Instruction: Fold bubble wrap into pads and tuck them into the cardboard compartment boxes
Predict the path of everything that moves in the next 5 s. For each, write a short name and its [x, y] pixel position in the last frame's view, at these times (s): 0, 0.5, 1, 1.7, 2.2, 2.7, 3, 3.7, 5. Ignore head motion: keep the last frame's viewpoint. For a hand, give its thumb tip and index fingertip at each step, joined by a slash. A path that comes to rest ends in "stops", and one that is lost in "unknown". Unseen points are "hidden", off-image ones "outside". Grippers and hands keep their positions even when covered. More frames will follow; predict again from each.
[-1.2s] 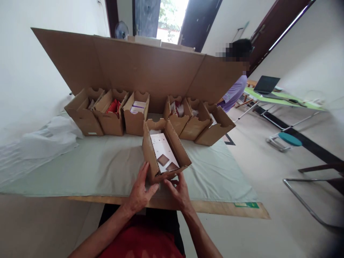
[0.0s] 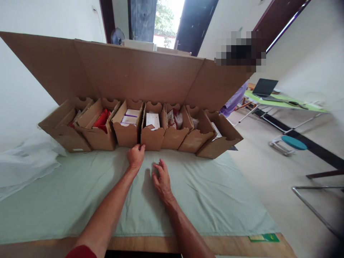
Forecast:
cardboard box with purple-white cartons: [128, 124] [129, 124] [129, 133] [139, 159] [147, 164] [172, 167] stops
bubble wrap sheet: [32, 150] [32, 150] [32, 150] [32, 150] [32, 150] [32, 150] [31, 152] [16, 153] [125, 218]
left hand: [144, 144]/[143, 148] [128, 131]/[129, 117] [132, 143]/[134, 143] [107, 151]/[105, 144] [117, 154]/[121, 151] [84, 174]/[84, 164] [47, 154]/[35, 142] outside [97, 226]/[101, 220]
right hand: [154, 174]/[151, 165] [150, 175]/[148, 162] [150, 156]/[150, 142] [147, 205]/[160, 184] [155, 190]/[167, 174] [188, 190]/[195, 180] [186, 192]/[190, 184] [187, 194]/[188, 187] [143, 210]/[145, 207]

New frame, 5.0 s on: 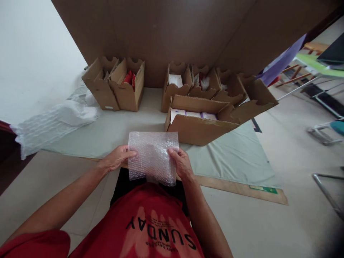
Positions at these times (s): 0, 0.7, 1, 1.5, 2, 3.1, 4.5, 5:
bubble wrap sheet: [153, 156] [155, 162] [158, 165] [165, 160] [165, 157] [164, 156] [161, 160] [216, 87]
left hand: [138, 152]/[137, 153] [137, 153]/[136, 151] [134, 152]/[137, 152] [146, 147]/[151, 147] [148, 149]/[154, 146] [160, 160]/[166, 153] [143, 146]/[140, 143] [180, 88]/[187, 60]
right hand: [169, 149]/[169, 151] [173, 159]/[171, 159] [181, 164]/[174, 162] [191, 160]/[180, 153] [186, 157]/[179, 153] [170, 159]/[167, 152] [181, 163]/[184, 148] [245, 98]/[267, 65]

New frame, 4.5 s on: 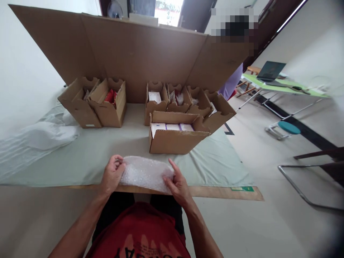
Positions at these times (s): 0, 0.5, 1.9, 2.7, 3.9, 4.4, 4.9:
cardboard box with purple-white cartons: [176, 133] [176, 133] [176, 133] [178, 134] [119, 139] [126, 138] [128, 126]
bubble wrap sheet: [146, 174] [181, 105] [177, 127] [175, 127] [117, 133] [126, 135] [128, 122]
left hand: [126, 163]/[123, 160] [154, 107]/[156, 84] [165, 123]/[167, 124] [163, 151]/[153, 135] [122, 176]/[106, 161] unknown
right hand: [165, 175]/[168, 159] [206, 113]/[214, 88] [197, 123]/[190, 123] [188, 145]/[188, 137] [140, 138]/[142, 122] [138, 152]/[143, 135] [140, 142]/[141, 128]

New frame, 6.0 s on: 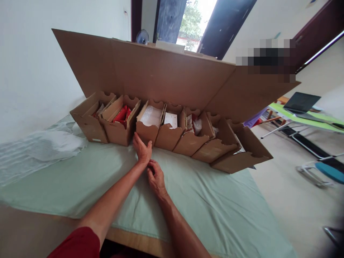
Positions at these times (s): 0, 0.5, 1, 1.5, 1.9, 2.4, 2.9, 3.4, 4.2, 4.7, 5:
cardboard box with red packets: [120, 120] [120, 120] [122, 120] [119, 129] [86, 174] [97, 169] [184, 160] [183, 154] stops
bubble wrap sheet: [55, 145] [55, 145] [55, 145] [55, 145] [55, 145] [55, 145] [55, 145] [55, 145] [80, 162] [140, 206] [146, 203]
left hand: [149, 142]/[135, 132] [147, 147]/[136, 133] [116, 127]/[116, 112] [112, 139]/[118, 138] [35, 224]/[37, 215] [82, 220]/[74, 204] [156, 177]/[153, 156] [117, 173]/[117, 162] [42, 155]/[52, 159] [122, 198]/[122, 195] [120, 207]/[125, 196]
right hand: [148, 170]/[145, 164] [148, 170]/[144, 166] [147, 169]/[144, 167] [147, 168]/[144, 167] [146, 164]/[147, 157] [119, 176]/[121, 159] [186, 183]/[192, 176] [190, 189]/[196, 182] [182, 194]/[182, 189] [164, 203]/[165, 200] [173, 203]/[174, 200]

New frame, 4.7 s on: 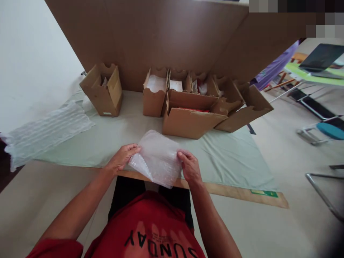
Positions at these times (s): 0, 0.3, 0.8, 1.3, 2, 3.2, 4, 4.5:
bubble wrap sheet: [157, 158] [161, 156] [159, 159] [157, 161] [158, 157] [161, 161] [163, 162] [158, 160]
left hand: [143, 150]/[142, 151] [142, 157]/[144, 152] [142, 154]/[137, 155] [141, 156]/[137, 156] [138, 156]/[141, 147] [151, 146]/[152, 147] [152, 148]/[156, 143] [149, 163]/[151, 152]
right hand: [177, 152]/[177, 153] [184, 151]/[184, 151] [177, 157]/[179, 159] [178, 156]/[181, 161] [180, 155]/[179, 147] [173, 147]/[176, 152] [203, 173]/[204, 176] [179, 163]/[181, 154]

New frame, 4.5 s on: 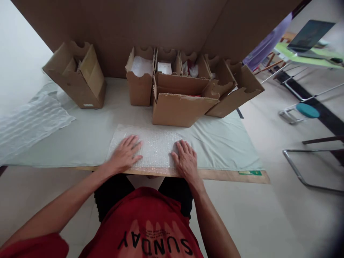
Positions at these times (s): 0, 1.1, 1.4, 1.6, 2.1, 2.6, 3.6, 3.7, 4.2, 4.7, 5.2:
bubble wrap sheet: [150, 150] [150, 150] [150, 150] [151, 151] [152, 151] [136, 146] [136, 147] [137, 147] [138, 147] [137, 148] [137, 151]
left hand: [141, 155]/[143, 143] [135, 146]/[135, 136] [134, 148]/[134, 137] [143, 159]/[144, 148] [154, 168]/[155, 156] [123, 142]/[132, 141] [120, 150]/[116, 139] [116, 148]/[115, 139] [119, 146]/[119, 139] [117, 148]/[112, 141] [118, 149]/[115, 152]
right hand: [172, 152]/[174, 142] [222, 152]/[224, 149] [245, 169]/[245, 166] [194, 157]/[194, 157] [188, 154]/[191, 157] [131, 143]/[140, 122] [151, 150]/[148, 148] [152, 150]/[149, 148] [154, 148]/[150, 145] [162, 139]/[162, 134] [156, 140]/[158, 132]

